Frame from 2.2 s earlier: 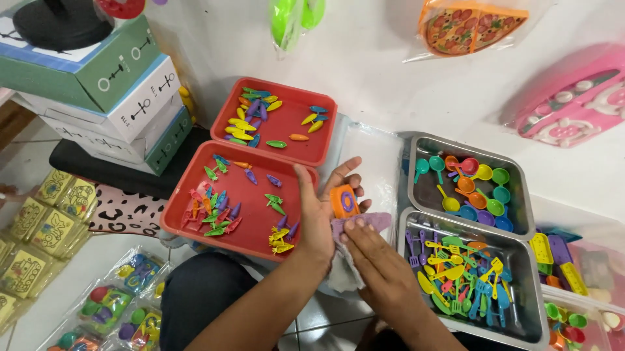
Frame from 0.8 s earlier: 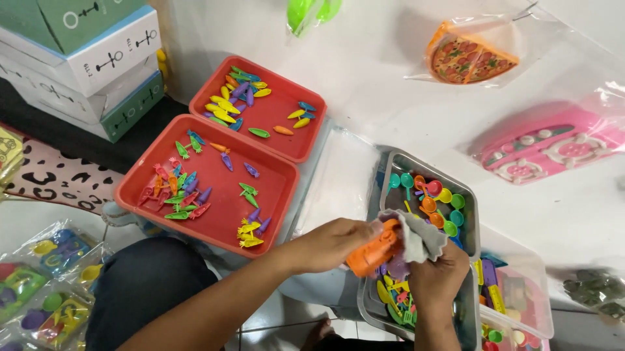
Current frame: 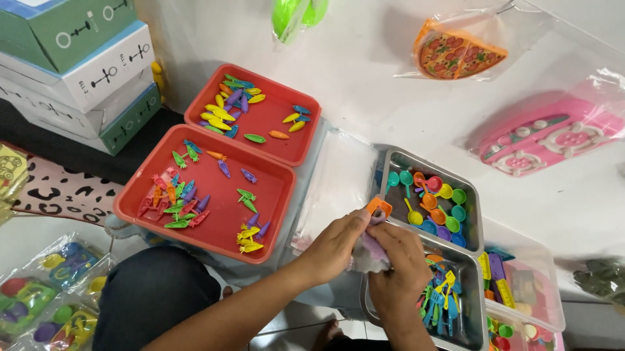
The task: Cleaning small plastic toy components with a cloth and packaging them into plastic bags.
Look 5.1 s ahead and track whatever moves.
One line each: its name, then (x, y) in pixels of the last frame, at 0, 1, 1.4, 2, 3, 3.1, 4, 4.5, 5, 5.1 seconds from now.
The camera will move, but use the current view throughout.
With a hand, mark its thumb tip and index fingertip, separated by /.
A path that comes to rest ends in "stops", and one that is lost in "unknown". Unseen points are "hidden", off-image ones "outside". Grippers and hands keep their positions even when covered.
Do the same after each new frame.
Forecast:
orange toy stove: (377, 212) (370, 214) (365, 222) (363, 221) (368, 210) (363, 217) (366, 206) (375, 211) stops
purple and grey cloth: (373, 248) (384, 234) (398, 236) (419, 232) (375, 239) (386, 239) (364, 257) (374, 256) (368, 263) (372, 256)
left hand: (360, 216)/(383, 222) (359, 210)/(378, 221) (356, 207)/(369, 232) (355, 209)/(367, 211) (359, 213)/(366, 227) (353, 204)/(359, 226) (347, 201)/(374, 204) (357, 214)/(377, 204) (354, 207)/(383, 211) (349, 207)/(382, 212)
right hand: (366, 248)/(366, 231) (381, 243)/(379, 220) (394, 237)/(400, 217) (422, 226)/(436, 219) (374, 253)/(376, 236) (383, 247)/(395, 234) (356, 257)/(363, 246) (368, 259)/(375, 246) (371, 276)/(371, 255) (377, 273)/(377, 250)

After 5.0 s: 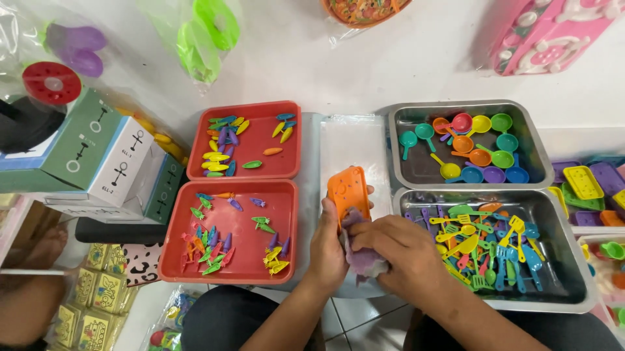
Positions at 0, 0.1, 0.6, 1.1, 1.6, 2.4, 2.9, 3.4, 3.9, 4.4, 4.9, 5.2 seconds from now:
orange toy stove: (349, 194) (348, 195) (337, 199) (340, 197) (359, 191) (356, 212) (356, 215) (358, 220) (357, 225) (355, 212) (349, 211) (348, 208)
purple and grey cloth: (361, 251) (363, 242) (367, 234) (388, 224) (362, 234) (392, 231) (379, 225) (384, 218) (381, 222) (396, 215) (375, 227) (389, 232)
left hand: (323, 203)/(365, 190) (321, 204)/(364, 191) (314, 199)/(353, 189) (320, 191)/(344, 176) (337, 205)/(358, 193) (334, 199)/(364, 188) (334, 203)/(372, 195) (342, 209)/(366, 215) (349, 210)/(376, 198) (337, 201)/(363, 180) (334, 200)/(362, 180) (329, 200)/(350, 195)
right hand: (374, 261)/(356, 243) (379, 255)/(361, 235) (379, 248)/(361, 215) (386, 230)/(376, 210) (376, 249)/(352, 222) (388, 241)/(389, 218) (386, 240)/(370, 220) (403, 233)/(378, 208) (387, 237)/(374, 215) (388, 222)/(385, 204) (385, 238)/(368, 219) (396, 242)/(381, 215)

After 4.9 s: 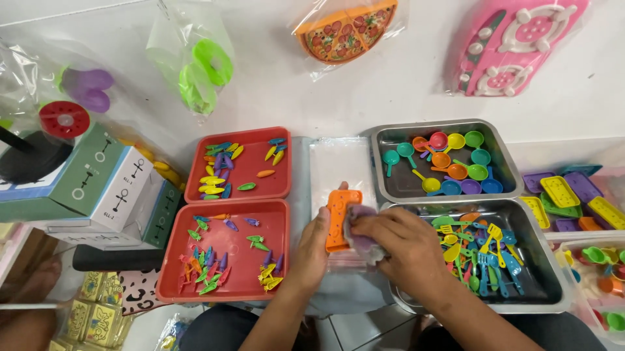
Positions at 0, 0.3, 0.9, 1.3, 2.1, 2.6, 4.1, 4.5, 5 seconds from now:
orange toy stove: (340, 220) (339, 218) (346, 220) (351, 215) (348, 217) (329, 214) (305, 216) (310, 214) (316, 210)
purple and grey cloth: (363, 234) (377, 239) (370, 250) (376, 242) (392, 226) (363, 223) (328, 262) (352, 242) (336, 247)
left hand: (325, 210)/(351, 192) (321, 210)/(342, 206) (329, 215)/(355, 190) (338, 218)/(357, 189) (344, 219)/(348, 188) (332, 215)/(345, 197) (270, 208)/(301, 184) (322, 228)/(351, 197) (290, 211)/(317, 183)
right hand: (374, 244)/(357, 226) (384, 249)/(368, 223) (378, 259)/(362, 235) (379, 249)/(364, 225) (397, 214)/(392, 198) (359, 251)/(353, 215) (344, 293)/(311, 250) (367, 266)/(334, 216) (356, 268)/(323, 229)

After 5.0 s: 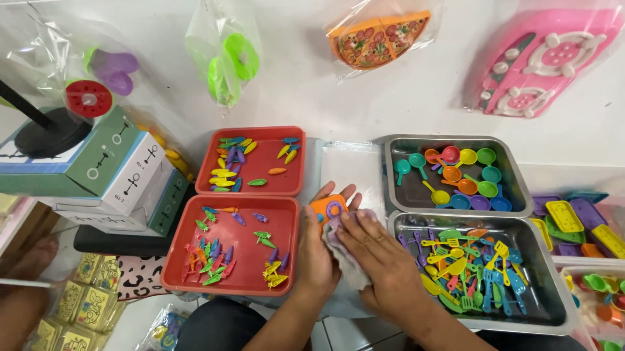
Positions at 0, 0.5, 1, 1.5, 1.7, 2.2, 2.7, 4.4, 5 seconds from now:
orange toy stove: (330, 212) (350, 241) (332, 216) (333, 214) (333, 213) (325, 211) (347, 201) hidden (324, 208)
purple and grey cloth: (347, 250) (375, 238) (343, 257) (360, 230) (345, 266) (352, 266) (411, 216) (344, 218) (329, 203)
left hand: (306, 209)/(333, 185) (331, 227)/(355, 197) (306, 216)/(343, 198) (330, 228)/(354, 201) (311, 210)/(334, 183) (300, 197)/(324, 177) (358, 206)/(342, 182) (341, 212)/(336, 201) unknown
right hand: (365, 273)/(337, 230) (379, 262)/(364, 212) (353, 285)/(337, 228) (356, 252)/(344, 210) (346, 286)/(329, 237) (365, 273)/(345, 230) (417, 200)/(412, 209) (445, 257)/(444, 211) (574, 293)/(581, 286)

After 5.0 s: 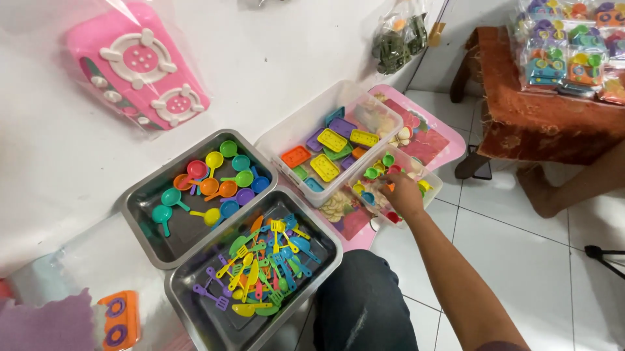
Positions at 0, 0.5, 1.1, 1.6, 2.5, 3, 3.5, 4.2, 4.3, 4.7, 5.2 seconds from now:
purple and grey cloth: (89, 321) (51, 327) (99, 326) (75, 344) (95, 343) (102, 337) (90, 337) (98, 342) (99, 341) (102, 343) (102, 337)
small green toy pot: hidden (392, 180) (131, 319) (107, 325) (114, 348) (94, 345) (103, 325) (111, 333) (104, 328) (105, 330) (109, 334)
right hand: (381, 189)/(383, 180) (377, 178)/(384, 177) (150, 336)/(113, 310) (123, 345)/(94, 313) outside/(94, 344) outside/(73, 333) (114, 334)/(76, 316) (135, 348)/(86, 329) (134, 341)/(84, 321) (128, 347)/(86, 325) outside/(92, 321)

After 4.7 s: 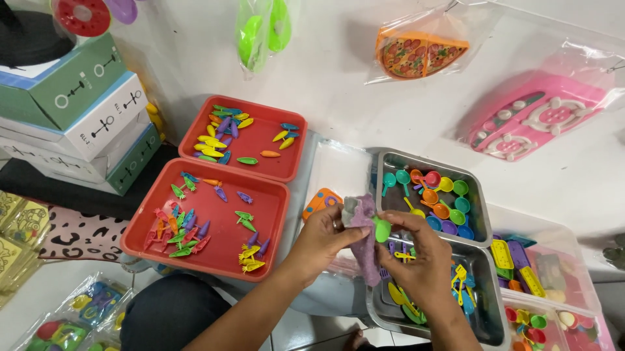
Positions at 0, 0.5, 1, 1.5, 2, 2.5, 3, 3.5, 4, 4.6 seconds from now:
purple and grey cloth: (362, 232) (361, 227) (355, 225) (353, 221) (353, 212) (376, 222) (342, 195) (365, 219) (362, 216) (361, 227)
small green toy pot: (382, 229) (382, 233) (374, 231) (373, 224) (377, 219) (391, 217) (404, 216) (384, 221) (376, 221) (383, 224)
left hand: (362, 232)/(365, 216) (363, 236)/(365, 218) (358, 220)/(360, 211) (352, 214)/(359, 209) (351, 220)/(359, 212) (364, 241)/(375, 208) (344, 221)/(349, 225) (363, 229)/(368, 248) (353, 226)/(365, 242) (358, 220)/(370, 199)
right hand: (374, 250)/(386, 218) (369, 247)/(387, 218) (375, 251)/(380, 228) (372, 242)/(379, 211) (374, 236)/(383, 208) (393, 228)/(386, 212) (402, 235)/(422, 195) (375, 241)/(401, 203) (370, 236)/(392, 209) (376, 243)/(403, 203)

